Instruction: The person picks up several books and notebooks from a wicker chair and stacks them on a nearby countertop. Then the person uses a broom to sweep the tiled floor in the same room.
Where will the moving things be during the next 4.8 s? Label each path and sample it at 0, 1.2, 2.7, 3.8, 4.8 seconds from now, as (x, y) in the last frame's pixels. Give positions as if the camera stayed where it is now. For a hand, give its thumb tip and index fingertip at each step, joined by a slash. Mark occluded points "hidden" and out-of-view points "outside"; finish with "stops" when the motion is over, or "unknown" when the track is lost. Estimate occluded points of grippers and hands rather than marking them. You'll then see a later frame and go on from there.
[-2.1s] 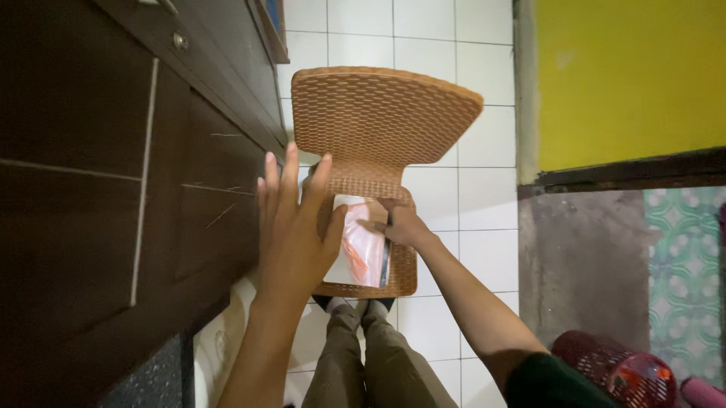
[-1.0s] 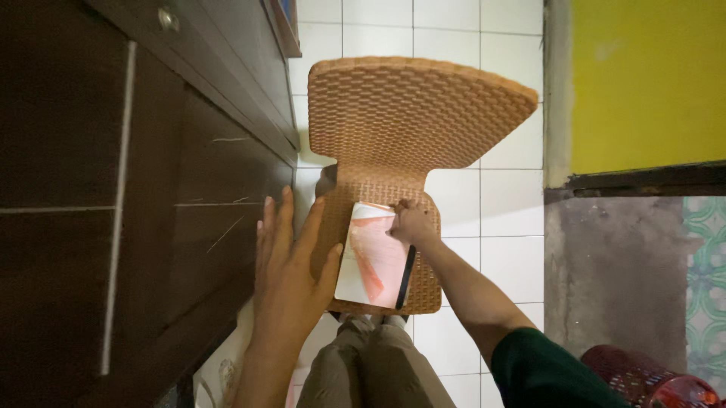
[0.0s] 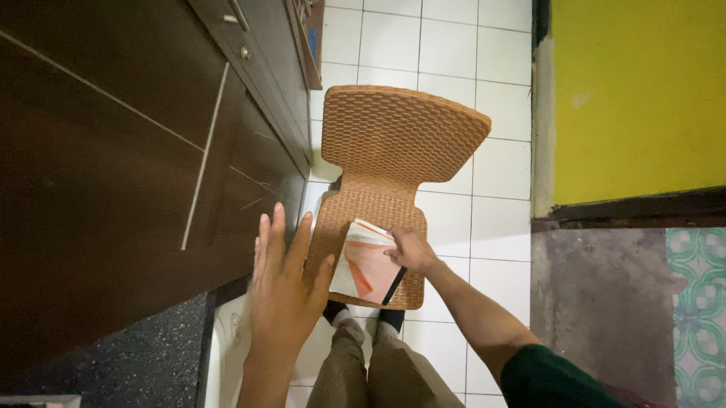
stack of books with pink and white cover: (368, 264) hidden outside outside outside

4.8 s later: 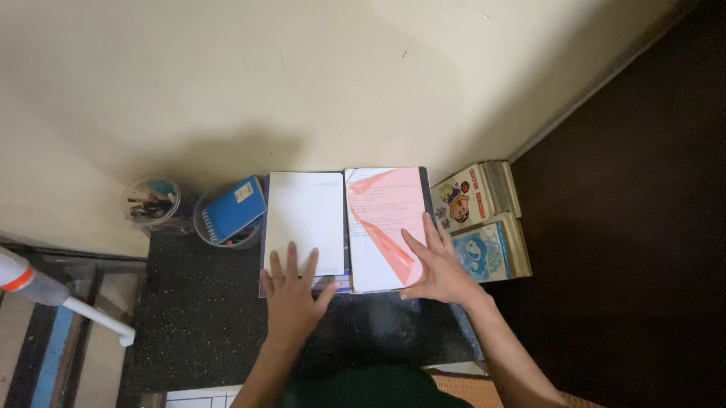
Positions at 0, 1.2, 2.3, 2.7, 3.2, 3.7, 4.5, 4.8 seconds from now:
stack of books with pink and white cover: (388, 229) (349, 252) stops
broom with black bristles and gray handle: (129, 246) (129, 246) (129, 246) (129, 246) (128, 308) (114, 327) outside outside
left hand: (337, 287)/(313, 250) (211, 309)/(159, 268) outside outside outside outside outside outside
right hand: (405, 298)/(402, 232) (291, 294)/(310, 227) outside (9, 311)/(15, 259) (39, 294)/(29, 251) (18, 308)/(12, 278) outside outside

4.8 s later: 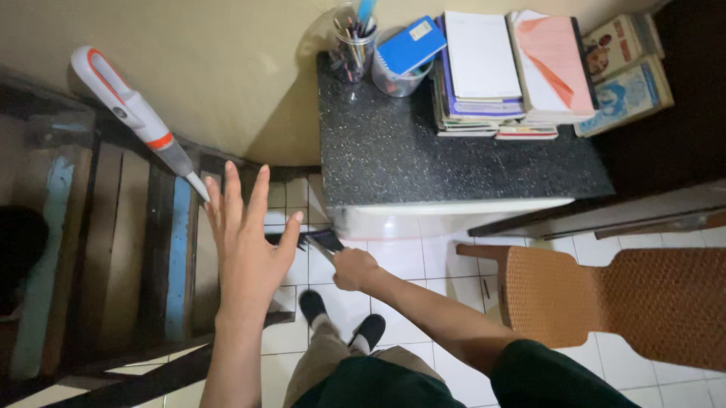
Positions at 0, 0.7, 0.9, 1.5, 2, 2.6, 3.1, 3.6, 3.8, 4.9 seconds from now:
broom with black bristles and gray handle: (324, 250) (413, 307) (439, 337) (475, 295) outside (498, 322) outside (486, 325) (481, 328) (443, 342)
left hand: (298, 218)/(264, 168) (450, 253)/(448, 200) (482, 263)/(489, 211) (583, 350)/(609, 301) outside/(664, 390) outside/(680, 403) outside/(654, 405) outside/(625, 395) outside/(621, 396) outside
right hand: (340, 275)/(341, 268) (465, 358)/(448, 341) (487, 392)/(472, 367) (485, 357)/(486, 337) outside (502, 369)/(502, 353) outside (487, 374)/(489, 362) (483, 386)/(485, 370) outside/(446, 389)

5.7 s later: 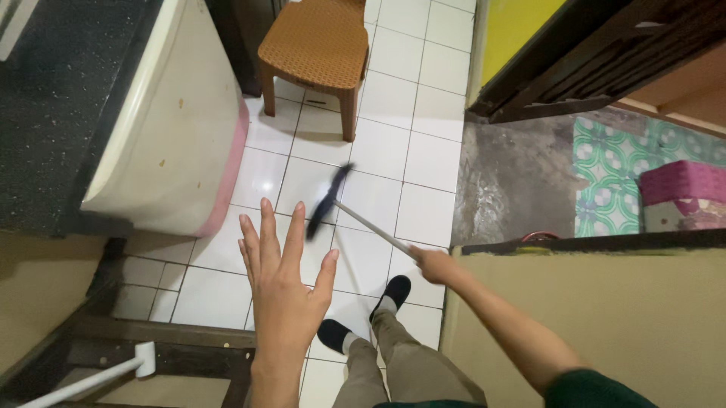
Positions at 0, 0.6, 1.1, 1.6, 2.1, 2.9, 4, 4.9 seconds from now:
broom with black bristles and gray handle: (372, 228) (373, 220) (396, 211) (318, 174) (441, 246) (407, 123) (432, 120) (403, 210)
left hand: (336, 256)/(302, 204) (354, 237)/(321, 190) (365, 191)/(335, 140) (343, 184)/(305, 139) (385, 169)/(363, 119) (408, 98)/(402, 51) (430, 104)/(430, 57) (401, 151)/(384, 103)
right hand: (420, 263)/(410, 245) (421, 258)/(408, 243) (442, 243)/(433, 233) (362, 195)/(350, 188) (483, 275)/(473, 266) (417, 151)/(415, 156) (437, 155)/(437, 152) (442, 257)/(436, 244)

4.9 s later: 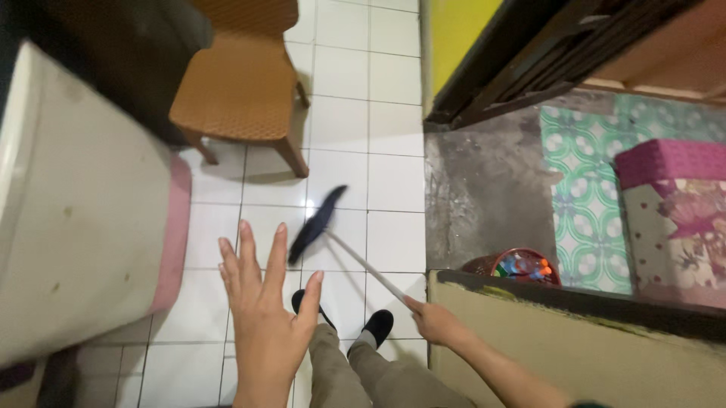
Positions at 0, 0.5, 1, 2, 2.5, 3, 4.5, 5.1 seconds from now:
broom with black bristles and gray handle: (365, 265) (233, 286) (342, 288) (344, 307) (221, 276) (332, 287) (270, 313) (336, 313)
left hand: (319, 279)/(283, 228) (246, 370)/(183, 333) (175, 398)/(97, 366) outside outside outside/(22, 401) outside outside
right hand: (415, 314)/(406, 297) (285, 303)/(269, 293) (409, 308)/(388, 295) (410, 336)/(391, 319) (278, 297)/(267, 285) (397, 313)/(383, 301) (335, 341)/(317, 325) (402, 338)/(383, 323)

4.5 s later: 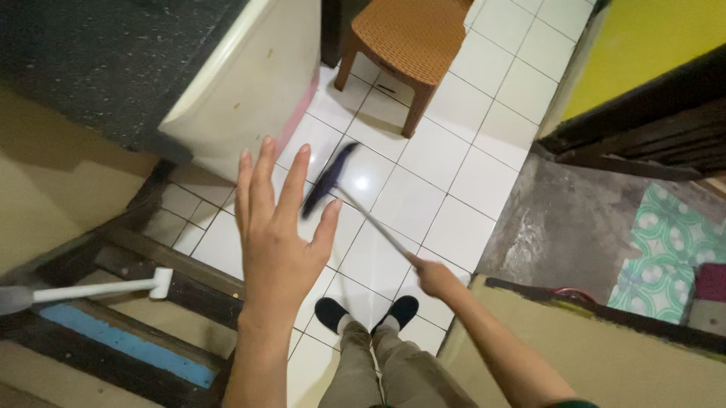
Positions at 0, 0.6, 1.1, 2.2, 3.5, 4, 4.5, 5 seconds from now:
broom with black bristles and gray handle: (373, 222) (414, 254) (411, 243) (482, 240) (397, 260) (225, 257) (342, 280) (366, 237)
left hand: (337, 206)/(309, 151) (379, 244)/(354, 195) (380, 259)/(353, 210) (400, 267)/(375, 220) (233, 316)/(169, 278) (119, 318)/(22, 274) (153, 268)/(85, 215) (285, 231)/(251, 171)
right hand: (418, 270)/(406, 251) (464, 300)/(450, 281) (458, 292)/(443, 269) (522, 283)/(517, 274) (461, 295)/(443, 277) (269, 271)/(260, 264) (393, 310)/(379, 294) (405, 283)/(403, 264)

